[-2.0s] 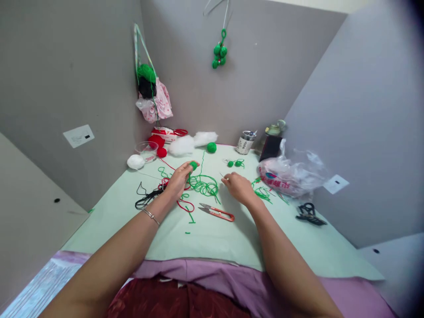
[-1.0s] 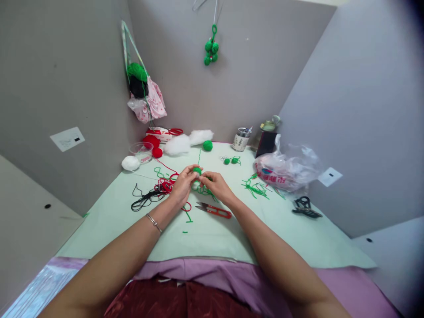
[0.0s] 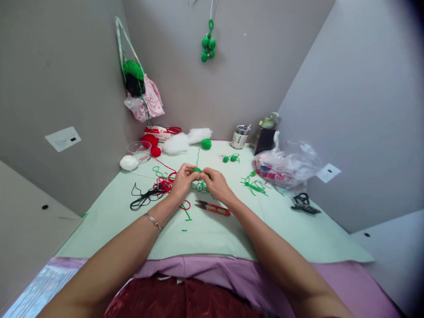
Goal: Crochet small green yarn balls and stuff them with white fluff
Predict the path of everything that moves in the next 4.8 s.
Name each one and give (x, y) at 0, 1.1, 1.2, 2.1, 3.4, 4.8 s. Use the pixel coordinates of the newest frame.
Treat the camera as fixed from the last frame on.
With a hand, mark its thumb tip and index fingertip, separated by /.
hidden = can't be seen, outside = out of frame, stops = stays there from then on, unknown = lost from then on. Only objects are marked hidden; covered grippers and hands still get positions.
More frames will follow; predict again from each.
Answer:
yellow-handled crochet hook: hidden (228, 185) (228, 185) (228, 185) hidden (213, 186)
right hand: (201, 175)/(201, 181) (197, 176)/(197, 182) (198, 173)/(200, 180) (198, 175)/(199, 179) (217, 169)/(214, 169) (201, 176)/(200, 181)

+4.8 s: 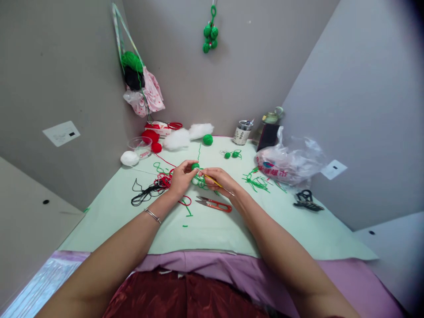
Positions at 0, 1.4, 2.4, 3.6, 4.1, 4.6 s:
yellow-handled crochet hook: (213, 182) (214, 184) (204, 193) (230, 182) stops
left hand: (200, 171)/(199, 163) (200, 169)/(201, 164) (198, 171)/(201, 168) (200, 167)/(202, 165) (195, 162)/(196, 161) (202, 171)/(199, 168)
right hand: (201, 172)/(200, 177) (202, 173)/(200, 179) (196, 177)/(199, 182) (195, 177)/(193, 169) (205, 163)/(204, 169) (199, 173)/(203, 178)

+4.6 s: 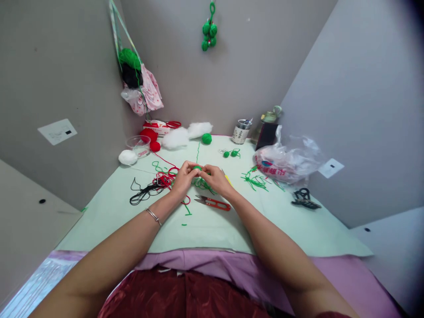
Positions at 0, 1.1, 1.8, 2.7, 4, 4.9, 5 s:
small green crocheted ball with trailing yarn: (197, 169) (195, 169) (194, 169) (195, 169) (188, 157) (192, 163) (192, 163)
yellow-handled crochet hook: (227, 178) (227, 178) (227, 178) (227, 178) hidden (209, 178) (209, 178)
left hand: (201, 169)/(198, 167) (196, 164)/(197, 161) (195, 164)/(196, 162) (195, 164)/(197, 163) (187, 156)/(188, 154) (197, 165)/(197, 158) (197, 165)/(197, 158)
right hand: (197, 172)/(201, 177) (195, 172)/(197, 177) (198, 173)/(198, 177) (200, 170)/(198, 175) (219, 164)/(217, 162) (200, 170)/(197, 176) (200, 170)/(197, 175)

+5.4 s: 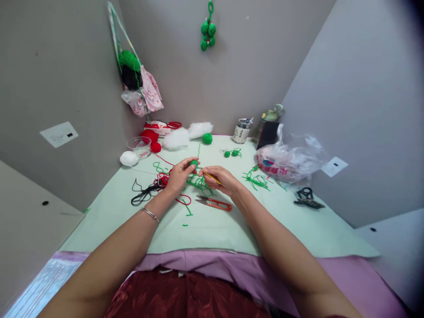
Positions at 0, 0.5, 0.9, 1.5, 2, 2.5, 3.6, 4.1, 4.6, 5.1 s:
small green crocheted ball with trailing yarn: (194, 164) (195, 166) (194, 166) (195, 167) (188, 161) (200, 170) (201, 172) (201, 174) (197, 166) (198, 166)
yellow-handled crochet hook: (214, 179) (213, 178) (200, 179) (204, 180) (214, 188) (235, 183) stops
left hand: (198, 165)/(199, 160) (199, 167)/(197, 164) (198, 166)/(197, 163) (201, 166)/(200, 166) (192, 161)/(191, 157) (202, 170)/(200, 165) (202, 169)/(201, 167) (201, 169)/(203, 168) (201, 167)/(202, 163) (201, 169)/(198, 163)
right hand: (203, 171)/(200, 176) (203, 170)/(201, 175) (195, 177)/(200, 183) (196, 179)/(204, 185) (199, 181)/(193, 187) (201, 176)/(194, 164) (203, 175)/(196, 166) (202, 178)/(194, 169) (201, 171)/(200, 161) (199, 172)/(199, 174)

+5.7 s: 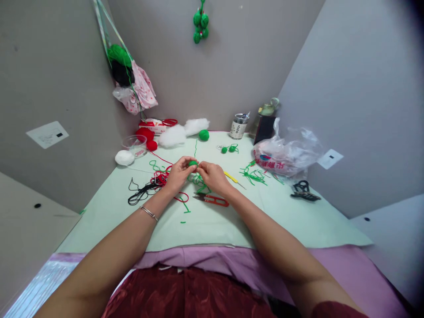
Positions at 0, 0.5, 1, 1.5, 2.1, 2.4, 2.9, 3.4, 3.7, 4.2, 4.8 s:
small green crocheted ball with trailing yarn: (193, 164) (190, 165) (191, 167) (194, 169) (192, 168) (195, 170) (197, 170) (200, 173) (202, 173) (167, 151) (158, 149)
left hand: (198, 167)/(196, 162) (193, 160)/(195, 163) (196, 163)/(195, 161) (196, 164)/(197, 165) (195, 163)/(196, 162) (197, 166)/(198, 166) (200, 177)/(202, 171) (203, 178)/(203, 172) (206, 178)/(207, 171) (174, 153)/(168, 148) (165, 150)/(159, 147)
right hand: (198, 169)/(195, 174) (194, 167)/(196, 173) (196, 172)/(194, 177) (195, 170)/(196, 175) (196, 173)/(193, 178) (196, 173)/(196, 172) (200, 170)/(204, 174) (203, 167)/(207, 173) (205, 167)/(208, 172) (214, 154)/(210, 161) (268, 149)/(266, 161)

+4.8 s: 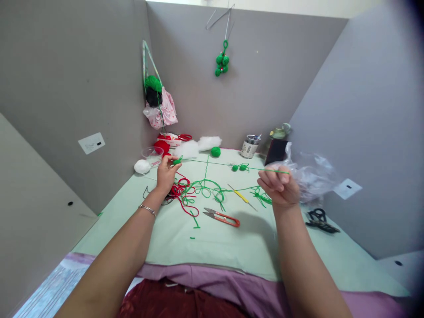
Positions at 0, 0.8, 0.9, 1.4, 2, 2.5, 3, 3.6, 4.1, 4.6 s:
small green crocheted ball with trailing yarn: (176, 162) (173, 161) (174, 159) (205, 211) (211, 219) (212, 222) (214, 225) (220, 220) (232, 219) (225, 221)
yellow-handled crochet hook: (242, 196) (242, 196) (242, 196) (241, 192) (250, 204) (263, 212) (255, 215) (245, 231) (255, 228) (248, 230)
left hand: (182, 164)/(177, 160) (179, 162)/(172, 158) (180, 160)/(173, 157) (209, 213)/(205, 205) (217, 221)/(213, 215) (217, 226)/(214, 219) (221, 231)/(214, 221) (226, 225)/(214, 200) (221, 223)/(217, 248) (162, 165)/(193, 172)
right hand: (284, 174)/(281, 184) (276, 183)/(264, 195) (242, 179)/(238, 186) (236, 189)/(230, 190) (256, 199)/(252, 204) (262, 207)/(256, 211) (247, 214)/(245, 210) (225, 225)/(221, 217) (236, 221)/(236, 219) (228, 222)/(231, 221)

